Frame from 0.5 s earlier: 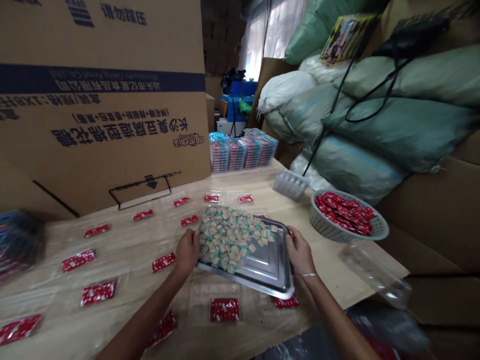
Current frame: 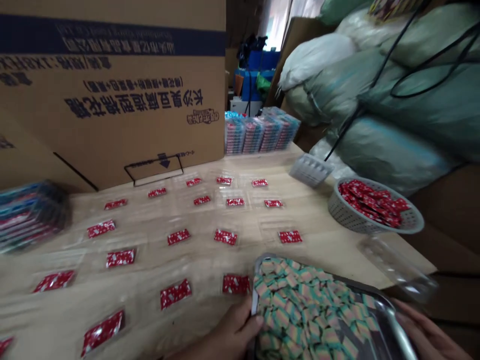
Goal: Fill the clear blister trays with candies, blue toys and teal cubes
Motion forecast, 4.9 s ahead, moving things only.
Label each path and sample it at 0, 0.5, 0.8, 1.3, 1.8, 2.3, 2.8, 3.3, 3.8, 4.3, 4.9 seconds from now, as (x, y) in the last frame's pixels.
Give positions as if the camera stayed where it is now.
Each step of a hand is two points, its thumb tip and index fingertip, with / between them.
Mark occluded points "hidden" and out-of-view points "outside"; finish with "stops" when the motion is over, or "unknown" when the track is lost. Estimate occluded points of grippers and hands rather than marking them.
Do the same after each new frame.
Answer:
metal tray of candies: (326, 322) outside (317, 309) (252, 280) (195, 254) (201, 239) (203, 237) stops
left hand: (262, 325)/(271, 300) (233, 305)/(234, 297) (210, 296)/(210, 274) unknown

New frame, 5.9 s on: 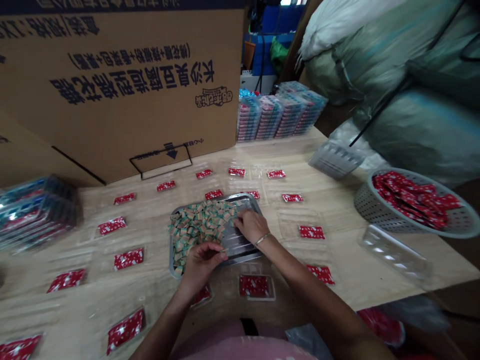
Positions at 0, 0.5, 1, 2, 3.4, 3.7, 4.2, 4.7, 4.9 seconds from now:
small stack of tan and teal candies: (223, 252) (223, 249) (219, 251) (225, 285) (229, 286) stops
small stack of tan and teal candies: hidden hidden hidden hidden hidden hidden hidden (245, 217) (237, 223)
left hand: (228, 254)/(223, 251) (226, 252)/(224, 247) (220, 253)/(218, 246) (222, 302)/(224, 304) (230, 210)/(233, 212) (233, 206)/(235, 209) (238, 211)/(239, 213) (244, 219)/(240, 217) (238, 222)/(236, 219)
right hand: (236, 219)/(238, 222) (226, 249)/(226, 251) (237, 226)/(234, 226) (232, 290)/(228, 292) (244, 200)/(240, 202) (244, 200)/(241, 203) (244, 203)/(240, 203) (249, 219)/(250, 218) (239, 223)/(239, 221)

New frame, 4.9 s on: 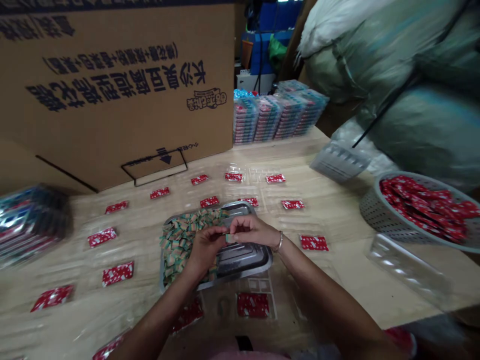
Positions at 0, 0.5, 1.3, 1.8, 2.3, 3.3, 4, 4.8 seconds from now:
small stack of tan and teal candies: (230, 238) (217, 250) (208, 271) (299, 352) (324, 331) (325, 319) (311, 324) (306, 316)
left hand: (232, 237)/(230, 232) (224, 257)/(224, 250) (220, 269)/(218, 262) (273, 327)/(279, 313) (296, 311)/(301, 303) (297, 292)/(299, 300) (251, 251)/(254, 255) (214, 231)/(219, 229)
right hand: (232, 240)/(233, 236) (226, 253)/(225, 256) (221, 266)/(220, 270) (287, 319)/(288, 317) (308, 304)/(300, 306) (306, 298)/(316, 296) (306, 299)/(306, 310) (237, 224)/(234, 222)

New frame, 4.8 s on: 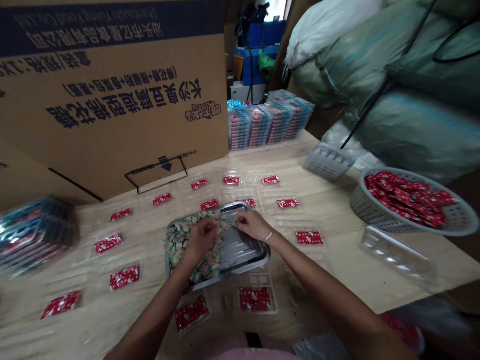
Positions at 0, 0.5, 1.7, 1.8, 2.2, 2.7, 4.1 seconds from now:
small stack of tan and teal candies: hidden (238, 236) (234, 248) (233, 249) (228, 247) (233, 252) (213, 258)
left hand: (216, 231)/(220, 230) (222, 226)/(223, 227) (234, 250)/(231, 246) (234, 251)/(230, 246) (230, 250)/(224, 247) (231, 256)/(226, 253) (215, 257)/(212, 250)
right hand: (237, 225)/(234, 223) (246, 234)/(241, 237) (238, 250)/(235, 247) (238, 250)/(234, 245) (243, 240)/(240, 236) (236, 253)/(236, 253) (225, 225)/(224, 225)

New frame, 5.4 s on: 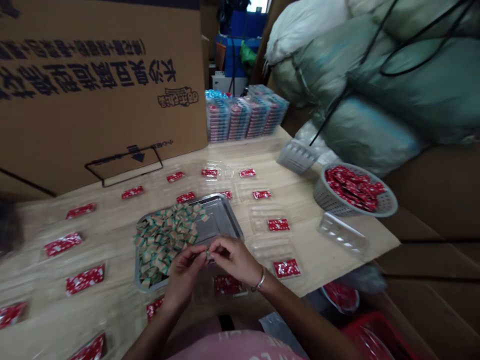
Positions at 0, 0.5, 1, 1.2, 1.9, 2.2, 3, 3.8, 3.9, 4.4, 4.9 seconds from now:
small stack of tan and teal candies: (209, 255) (261, 225) (257, 226) stops
small stack of tan and teal candies: hidden hidden hidden hidden (190, 239) (185, 249) (183, 249) (185, 251) (186, 251) (182, 251) (198, 250)
left hand: (210, 253)/(207, 248) (212, 254)/(206, 241) (187, 229)/(191, 230) (191, 228)/(195, 230) (190, 245)/(191, 244) (190, 251)/(191, 246) (185, 254)/(183, 248) (191, 252)/(192, 246) (191, 254)/(192, 248) (188, 253)/(185, 249) (203, 253)/(197, 243)
right hand: (213, 256)/(209, 256) (262, 226)/(258, 226) (260, 226)/(259, 231) (248, 222)/(244, 225) (196, 239)/(196, 238) (192, 246)/(187, 248) (190, 251)/(192, 254) (193, 248)/(190, 252) (192, 248)/(190, 252) (199, 241)/(198, 242) (204, 254)/(200, 251)

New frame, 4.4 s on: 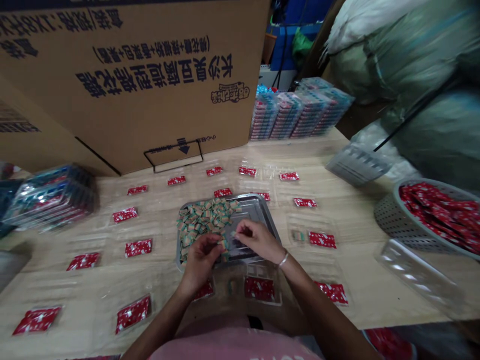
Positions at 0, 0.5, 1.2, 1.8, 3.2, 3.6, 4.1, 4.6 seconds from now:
small stack of tan and teal candies: (223, 243) (239, 246) (285, 199) hidden (285, 199) stops
small stack of tan and teal candies: hidden hidden hidden hidden (240, 228) (239, 227) (239, 227) (224, 234)
left hand: (225, 245)/(221, 240) (241, 249)/(233, 238) (212, 229)/(212, 227) (219, 222)/(220, 226) (215, 232)/(223, 234) (220, 233)/(227, 234) (236, 228)/(235, 222) (226, 237)/(225, 230)
right hand: (234, 236)/(234, 237) (241, 251)/(237, 247) (286, 200)/(284, 200) (271, 201)/(268, 202) (242, 229)/(240, 229) (241, 213)/(238, 213) (242, 225)/(244, 224) (244, 218)/(239, 217)

